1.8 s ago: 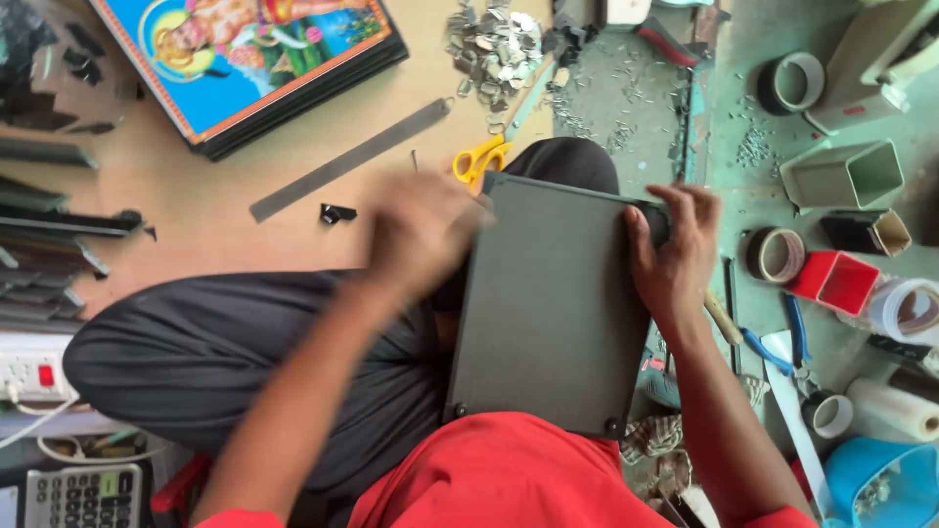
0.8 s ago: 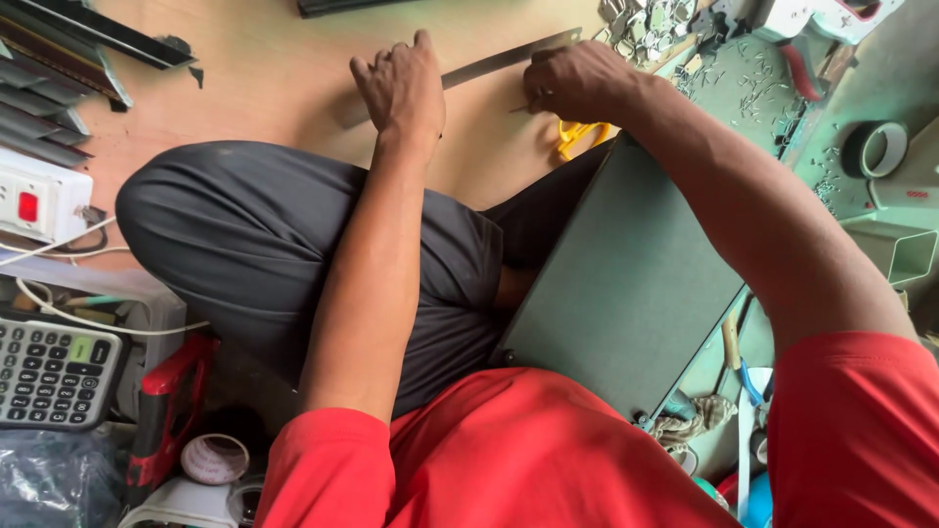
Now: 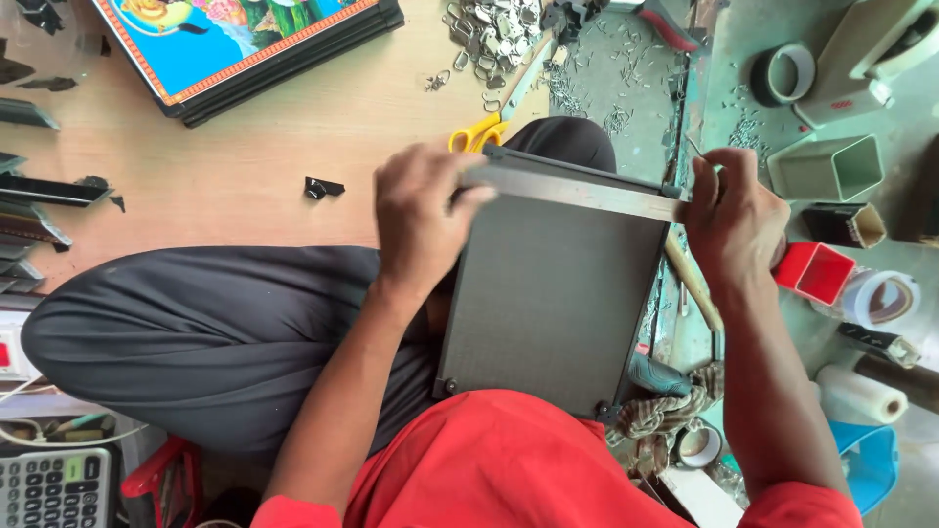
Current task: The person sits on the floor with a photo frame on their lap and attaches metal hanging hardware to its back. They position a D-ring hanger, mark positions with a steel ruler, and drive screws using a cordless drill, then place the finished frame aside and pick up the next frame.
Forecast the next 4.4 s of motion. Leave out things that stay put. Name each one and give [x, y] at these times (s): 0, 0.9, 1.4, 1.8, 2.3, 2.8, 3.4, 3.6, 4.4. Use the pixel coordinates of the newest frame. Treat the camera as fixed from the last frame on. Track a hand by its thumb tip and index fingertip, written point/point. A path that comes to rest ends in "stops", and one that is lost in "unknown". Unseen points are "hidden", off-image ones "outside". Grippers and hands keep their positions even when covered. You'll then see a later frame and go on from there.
black photo frame: [555, 286] [549, 283] [544, 281] [538, 283] [534, 279] [536, 276] stops
steel ruler: [580, 194] [594, 198] [592, 197] [592, 195] [589, 194] [590, 193] [594, 200] [526, 194] [323, 137]
long steel nail: [694, 145] [682, 152] [645, 157] [616, 162] [580, 167] [580, 167] [609, 155] hidden hidden
left hand: [500, 198]/[486, 167] [501, 177]/[477, 173] [508, 181]/[472, 172] [510, 178]/[471, 168] [507, 178]/[468, 172] [508, 177]/[468, 169] [485, 180]/[461, 180] [414, 183]/[401, 178] [189, 160]/[139, 150]
right hand: [690, 163]/[707, 163] [691, 163]/[699, 162] [675, 160]/[680, 155] [589, 177]/[591, 165] [588, 171]/[592, 167] [586, 168]/[596, 168] [615, 167]/[610, 158] [604, 149]/[582, 143] [483, 79]/[483, 74]

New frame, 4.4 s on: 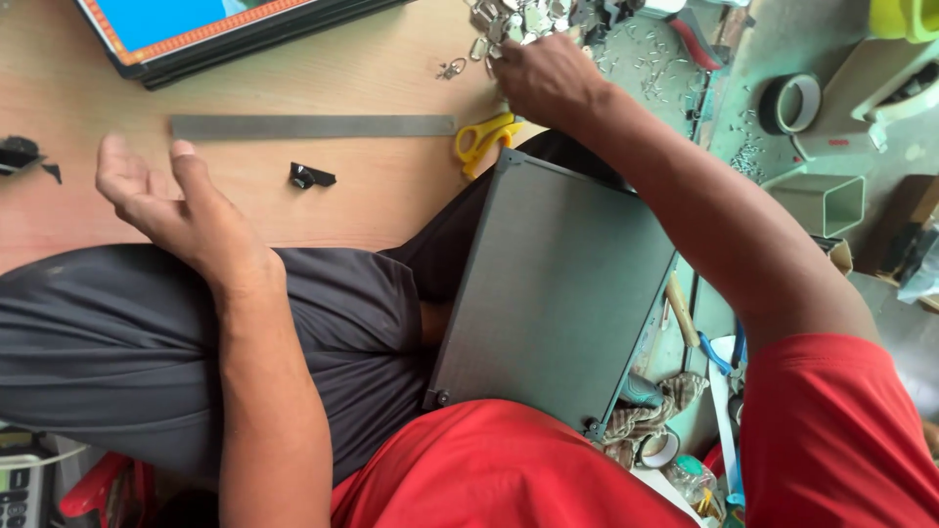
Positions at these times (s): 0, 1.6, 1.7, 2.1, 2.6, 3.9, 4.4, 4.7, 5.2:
black photo frame: [552, 293] [568, 275] [561, 260] [555, 272] [553, 286] [550, 295] [561, 296] [564, 297] [553, 320]
long steel nail: hidden hidden hidden [624, 174] [697, 204] hidden [644, 198] [643, 198] [631, 217]
metal D-ring hanger: hidden [656, 198] [638, 168] [621, 180] [623, 186] hidden [628, 179] [623, 186] [613, 198]
wooden-handled hammer: [679, 305] [679, 305] [679, 305] [679, 305] [679, 305] [679, 305] [676, 257] [847, 235] [759, 277]
left hand: [176, 150]/[115, 133] [606, 200]/[614, 177] [604, 173]/[590, 155] [619, 179]/[600, 163] [613, 190]/[621, 176] [633, 192]/[636, 187] [633, 191]/[640, 192] [631, 194]/[638, 193] [617, 194]/[626, 193]
right hand: [508, 77]/[508, 71] [666, 205]/[663, 202] [657, 166]/[658, 181] [635, 185]/[641, 175] [678, 195]/[681, 178] [652, 198]/[655, 176] [677, 274]/[688, 249] [783, 289]/[819, 259] [745, 294]/[743, 267]

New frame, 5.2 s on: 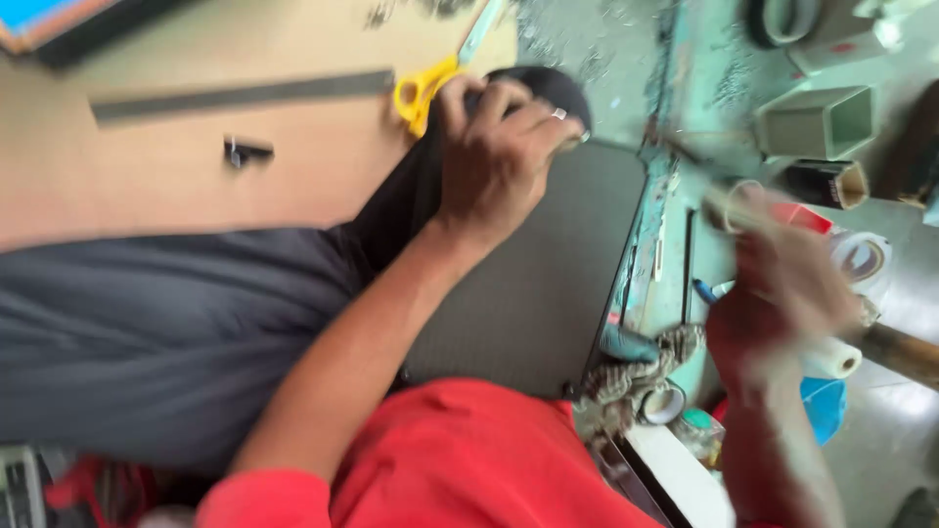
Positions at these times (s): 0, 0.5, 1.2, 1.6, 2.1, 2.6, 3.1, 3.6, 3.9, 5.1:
black photo frame: [521, 267] [521, 250] [529, 250] [548, 250] [550, 246] [548, 245] [536, 248] [521, 246] stops
long steel nail: [581, 136] [574, 118] hidden hidden hidden hidden hidden hidden hidden hidden
wooden-handled hammer: [726, 194] [763, 139] [661, 246] stops
small screw: hidden hidden hidden hidden hidden hidden hidden [583, 149] [581, 148] [567, 118]
left hand: [563, 110]/[572, 108] [570, 112]/[577, 109] [565, 123]/[570, 103] [566, 121]/[572, 104] [565, 124]/[566, 109] [564, 124]/[565, 109] [561, 121]/[560, 107] [554, 120]/[555, 100] stops
right hand: [713, 217]/[708, 184] [737, 207]/[758, 168] [577, 127]/[589, 102] [631, 131]/[627, 112] [735, 121]/[752, 110] [738, 90]/[744, 92] [747, 84]/[758, 75] [589, 134]/[601, 129] [589, 134]/[598, 129] [568, 130]/[576, 122]

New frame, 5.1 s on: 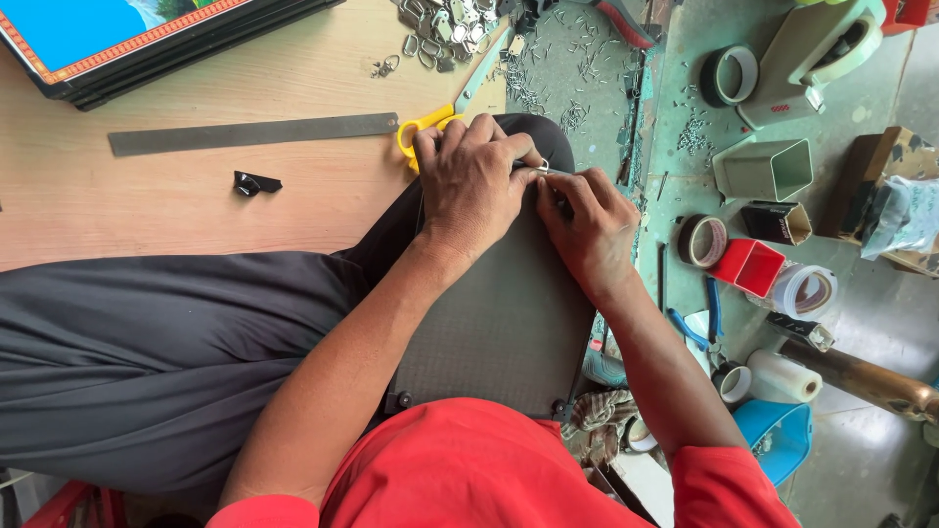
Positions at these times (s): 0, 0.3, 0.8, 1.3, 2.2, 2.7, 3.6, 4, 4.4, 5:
black photo frame: [502, 293] [503, 295] [504, 292] [504, 295] [521, 290] [518, 288] [520, 295] [521, 300] [518, 301] [514, 304]
wooden-handled hammer: [626, 286] [626, 286] [626, 286] [626, 286] [626, 286] [626, 286] [626, 286] [617, 270] [690, 231] [771, 239]
small screw: [540, 175] [541, 175] [541, 179] [540, 183] [565, 179] [543, 174] [546, 187] stops
right hand: [541, 185]/[548, 179] [545, 185]/[553, 176] [636, 258]/[648, 251] [542, 201]/[551, 186] [569, 186]/[574, 181] [549, 188]/[560, 174] [643, 195]/[656, 178] [614, 291]/[627, 267] [675, 270]/[690, 240] [728, 281]/[747, 269]

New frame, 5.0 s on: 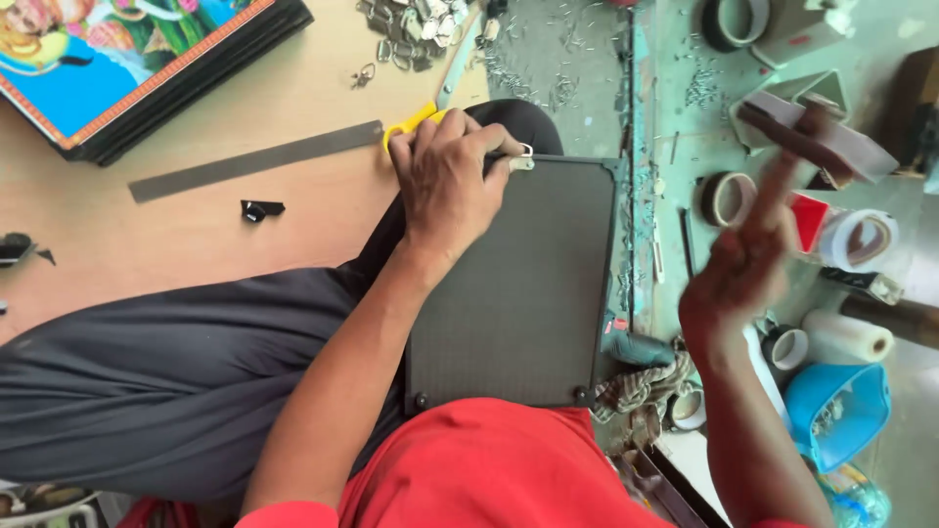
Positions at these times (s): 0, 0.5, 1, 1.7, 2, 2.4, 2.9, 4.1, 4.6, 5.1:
metal D-ring hanger: [522, 158] [526, 155] [540, 160] [541, 167] [540, 168] [538, 164] [539, 165] [528, 164] [524, 160] [519, 168]
wooden-handled hammer: [781, 179] [670, 261] stops
cordless drill: [634, 348] [615, 353] [703, 280] [669, 179] [671, 175] [656, 170] [642, 168] [638, 339] stops
left hand: [512, 161]/[511, 148] [509, 163]/[512, 151] [517, 167]/[518, 152] [509, 156]/[533, 157] [506, 155]/[530, 160] [513, 159]/[517, 149] [512, 165]/[516, 153] [527, 179]/[526, 163] [525, 179]/[527, 153] [519, 198]/[521, 146]
right hand: [742, 231]/[761, 216] [609, 378]/[620, 321] [688, 323]/[708, 295] [670, 231]/[669, 193] [673, 231]/[673, 188] [672, 221]/[672, 185] [662, 216]/[669, 177] [683, 221]/[686, 216] [685, 138]/[693, 140] [577, 156]/[585, 130]

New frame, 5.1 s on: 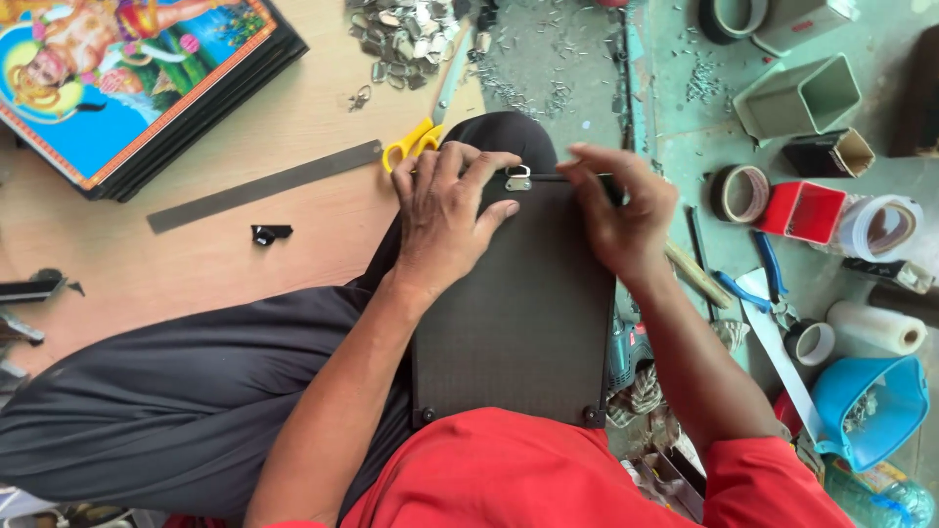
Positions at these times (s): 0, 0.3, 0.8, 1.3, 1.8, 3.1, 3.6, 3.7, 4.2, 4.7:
long steel nail: hidden hidden hidden hidden hidden hidden [340, 136] [323, 140] [316, 128] [316, 128]
wooden-handled hammer: [690, 270] [690, 270] [690, 270] [660, 255] [613, 218] [657, 263] [657, 263] [657, 263] [657, 263] hidden
left hand: [517, 210]/[515, 159] [515, 209]/[511, 170] [512, 191]/[507, 188] [517, 188]/[513, 183] [514, 187]/[508, 185] [502, 189]/[500, 186] [366, 113]/[362, 112] [344, 109]/[341, 106] [487, 198]/[466, 140] [518, 231]/[521, 171]
right hand: [571, 167]/[578, 141] [527, 182]/[526, 170] [524, 195]/[506, 177] [665, 288]/[677, 242] [652, 255]/[650, 211] [671, 157]/[688, 138] [708, 92]/[713, 85] [716, 91]/[722, 85] [710, 127]/[720, 131] [557, 196]/[558, 192]

